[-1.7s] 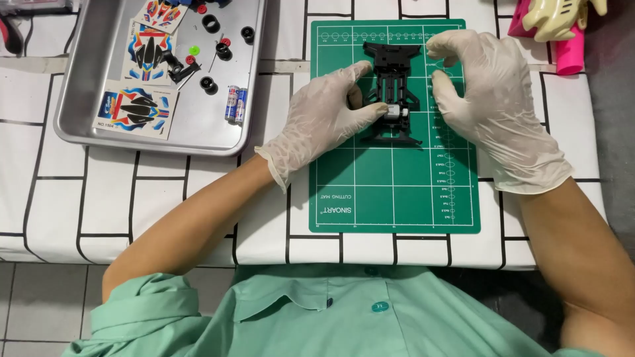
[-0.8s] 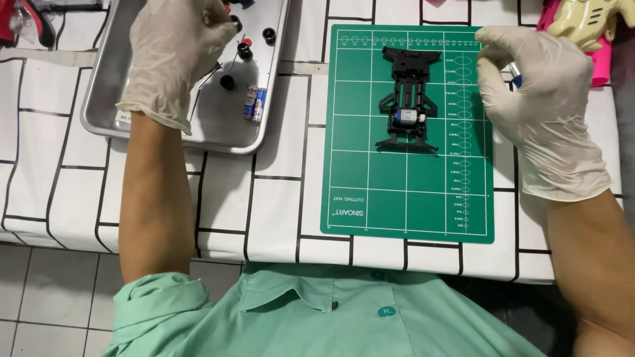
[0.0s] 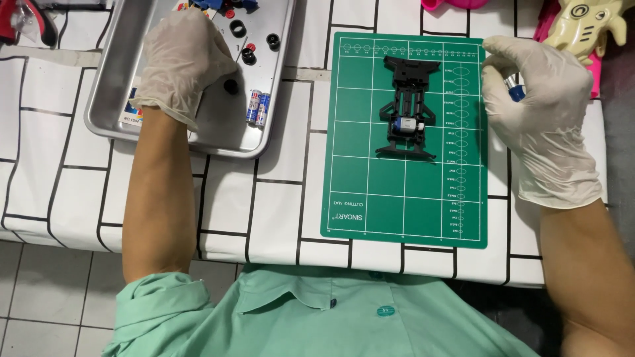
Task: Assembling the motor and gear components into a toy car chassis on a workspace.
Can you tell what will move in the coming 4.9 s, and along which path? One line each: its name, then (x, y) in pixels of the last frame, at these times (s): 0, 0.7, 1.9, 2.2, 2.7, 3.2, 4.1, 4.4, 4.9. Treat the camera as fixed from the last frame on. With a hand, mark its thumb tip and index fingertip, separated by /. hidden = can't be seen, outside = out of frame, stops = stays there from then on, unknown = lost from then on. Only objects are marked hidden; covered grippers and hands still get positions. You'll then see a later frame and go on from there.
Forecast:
thin metal axle: hidden (225, 4) hidden hidden (431, 116) (426, 114) (426, 117) (428, 121) (421, 118)
black wheel hub: (248, 57) (248, 57) hidden hidden (413, 107) (415, 109) (415, 114) (416, 119) (410, 113)
left hand: (229, 70)/(229, 61) (214, 36)/(207, 38) (255, 67)/(246, 52) (250, 42)/(255, 26) (406, 117)/(420, 93) (409, 119)/(425, 95) (408, 129)/(424, 100) (411, 127)/(424, 107) (405, 125)/(416, 98)
right hand: (491, 63)/(488, 44) (493, 63)/(486, 49) (469, 86)/(451, 82) (459, 89)/(443, 89) (431, 127)/(422, 122) (434, 122)/(424, 120) (432, 124)/(413, 135) (433, 123)/(417, 142) (429, 124)/(419, 121)

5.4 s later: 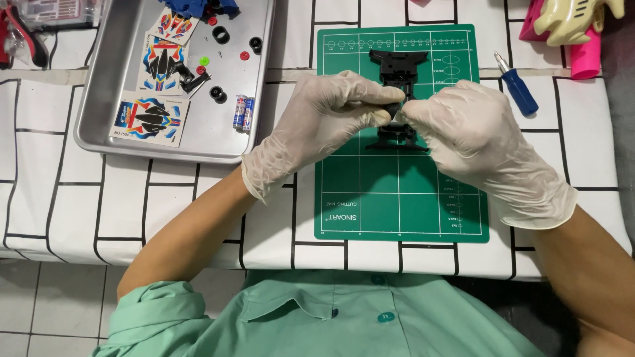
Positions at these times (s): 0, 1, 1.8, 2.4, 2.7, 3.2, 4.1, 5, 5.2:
black wheel hub: (393, 108) (393, 116) (390, 122) (411, 92) (409, 93) (411, 92) (406, 106) (403, 114) (402, 115)
black rubber tire: (220, 35) (220, 35) (220, 35) (221, 37) (222, 38) (258, 21) (394, 105) (398, 114) (399, 115)
left hand: (387, 121)/(399, 96) (391, 121)/(399, 107) (386, 134)/(398, 111) (221, 32)/(208, 25) (220, 51)/(222, 34) (259, 30)/(257, 21) (394, 121)/(404, 91) (392, 127)/(402, 94) (392, 128)/(401, 96)
right hand: (432, 112)/(413, 117) (439, 112)/(412, 113) (396, 124)/(404, 129) (416, 94)/(424, 102) (417, 94)/(420, 99) (411, 97)/(424, 95) (414, 112)/(413, 106) (410, 123)/(409, 118) (409, 124)/(409, 117)

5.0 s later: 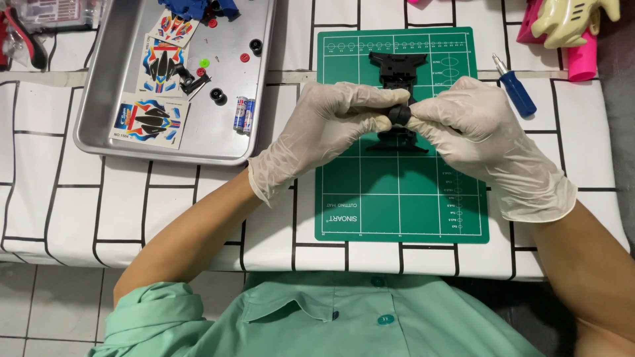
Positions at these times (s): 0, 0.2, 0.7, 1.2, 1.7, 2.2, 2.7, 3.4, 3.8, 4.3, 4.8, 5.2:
left hand: (391, 128)/(401, 95) (392, 130)/(400, 97) (390, 133)/(396, 100) (393, 128)/(404, 97) (395, 135)/(403, 102) (398, 136)/(401, 101) (397, 137)/(402, 102) (400, 137)/(407, 90) (390, 128)/(395, 104) (389, 135)/(390, 115) (387, 140)/(390, 118) (385, 139)/(383, 120)
right hand: (409, 124)/(408, 119) (408, 125)/(408, 119) (407, 126)/(409, 122) (407, 125)/(411, 125) (409, 118)/(409, 122) (409, 115)/(411, 123) (416, 114)/(413, 130) (420, 107)/(410, 114) (408, 119)/(409, 119) stops

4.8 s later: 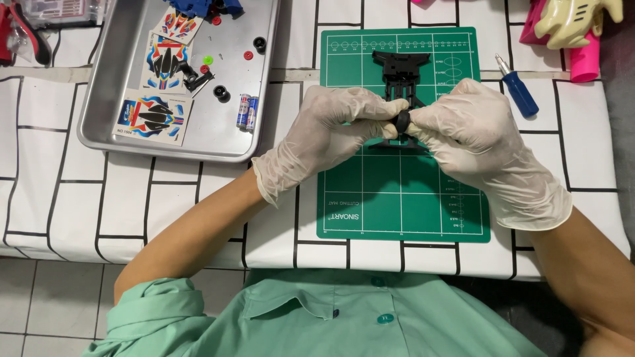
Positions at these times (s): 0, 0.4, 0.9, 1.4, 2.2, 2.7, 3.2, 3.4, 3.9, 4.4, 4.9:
thin metal axle: hidden hidden hidden hidden (411, 104) (433, 108) (455, 82) (429, 83) (444, 109) (434, 124) (430, 129)
black wheel hub: (403, 121) (402, 122) (411, 101) (405, 110) (400, 97) (399, 111) (421, 108) (432, 111) (456, 118) (475, 123) hidden
black rubber tire: (402, 121) (402, 122) (411, 101) (405, 110) (400, 97) (399, 111) (421, 108) (432, 111) (456, 118) (475, 123) hidden
left hand: (390, 138)/(392, 117) (387, 137)/(386, 119) (406, 114)/(403, 99) (399, 124)/(405, 93) (397, 109)/(401, 78) (400, 124)/(408, 98) (374, 80)/(373, 78) (240, 31)/(246, 36) (209, 66)/(207, 56) (194, 28)/(197, 42) (404, 110)/(408, 105)
right hand: (411, 120)/(411, 125) (410, 119)/(409, 130) (416, 104)/(423, 106) (416, 113)/(418, 116) (427, 103)/(417, 105) (415, 112)/(419, 100) (430, 93)/(428, 90) (428, 94)/(422, 85) (458, 110)/(450, 110) (461, 127)/(445, 124) (455, 128)/(440, 127)

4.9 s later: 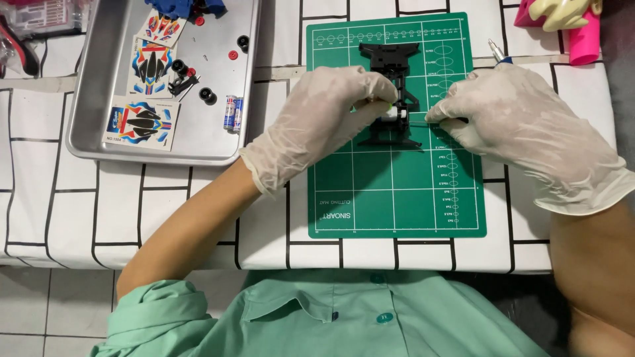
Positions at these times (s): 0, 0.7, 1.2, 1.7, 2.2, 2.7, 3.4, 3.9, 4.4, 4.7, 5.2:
black toy car chassis with motor: (391, 96) (391, 96) (393, 96) (390, 95) (374, 85) (362, 85) (351, 77) (358, 80) (360, 85) (363, 77) (359, 76)
thin metal axle: (422, 123) (424, 122) (419, 124) (411, 125) (399, 125) (388, 125) (381, 117) (380, 121) (378, 125) (386, 119) (392, 119)
small green gear: (179, 66) (179, 66) (179, 66) hidden hidden hidden hidden (372, 123) (372, 127) (376, 119) (371, 120)
left hand: (389, 105)/(393, 100) (412, 114)/(405, 119) (395, 104)/(393, 84) (392, 123)/(358, 51) (381, 131)/(370, 97) (371, 126)/(363, 77) (365, 117)/(352, 71) (366, 121)/(361, 68) (366, 126)/(364, 68) (369, 120)/(364, 62) (369, 124)/(360, 72)
right hand: (448, 120)/(432, 120) (443, 118)/(439, 130) (440, 115)/(428, 123) (441, 114)/(425, 126) (426, 118)/(409, 121) (414, 115)/(394, 120) (394, 119)/(383, 112) (394, 122)/(386, 115) (384, 130)/(380, 124) (394, 124)/(391, 119) (395, 131)/(386, 115)

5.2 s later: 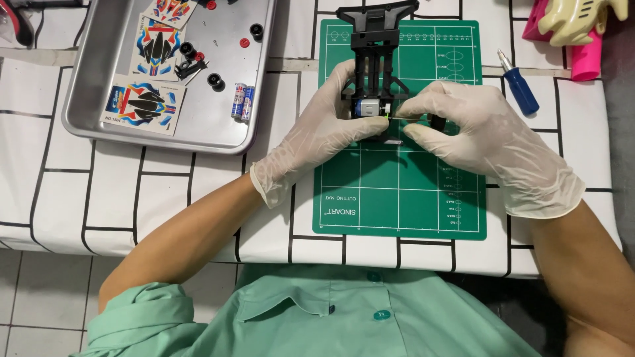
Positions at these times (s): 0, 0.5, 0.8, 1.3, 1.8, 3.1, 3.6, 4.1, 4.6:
black toy car chassis with motor: (375, 73) (366, 68) (364, 69) (368, 72) (365, 70) stops
thin metal axle: (407, 118) (404, 111) (403, 112) (400, 114) (397, 114) (393, 112) stops
black wheel hub: (437, 122) (435, 110) (432, 112) (426, 114) (421, 116) (416, 112) (414, 108) (410, 110) (407, 111)
black rubber tire: (437, 122) (435, 110) (432, 112) (426, 114) (421, 116) (416, 112) (414, 108) (410, 110) (407, 111)
left hand: (386, 121)/(378, 68) (381, 116)/(369, 65) (379, 115)/(369, 67) (382, 119)/(374, 77) (380, 118)/(373, 74) (381, 115)/(370, 73) (381, 118)/(371, 77) stops
right hand: (408, 130)/(401, 114) (428, 127)/(417, 101) (424, 130)/(417, 104) (421, 133)/(412, 103) (415, 129)/(412, 104) (415, 122)/(409, 98) (413, 121)/(408, 94) (410, 122)/(404, 97) (405, 123)/(402, 98)

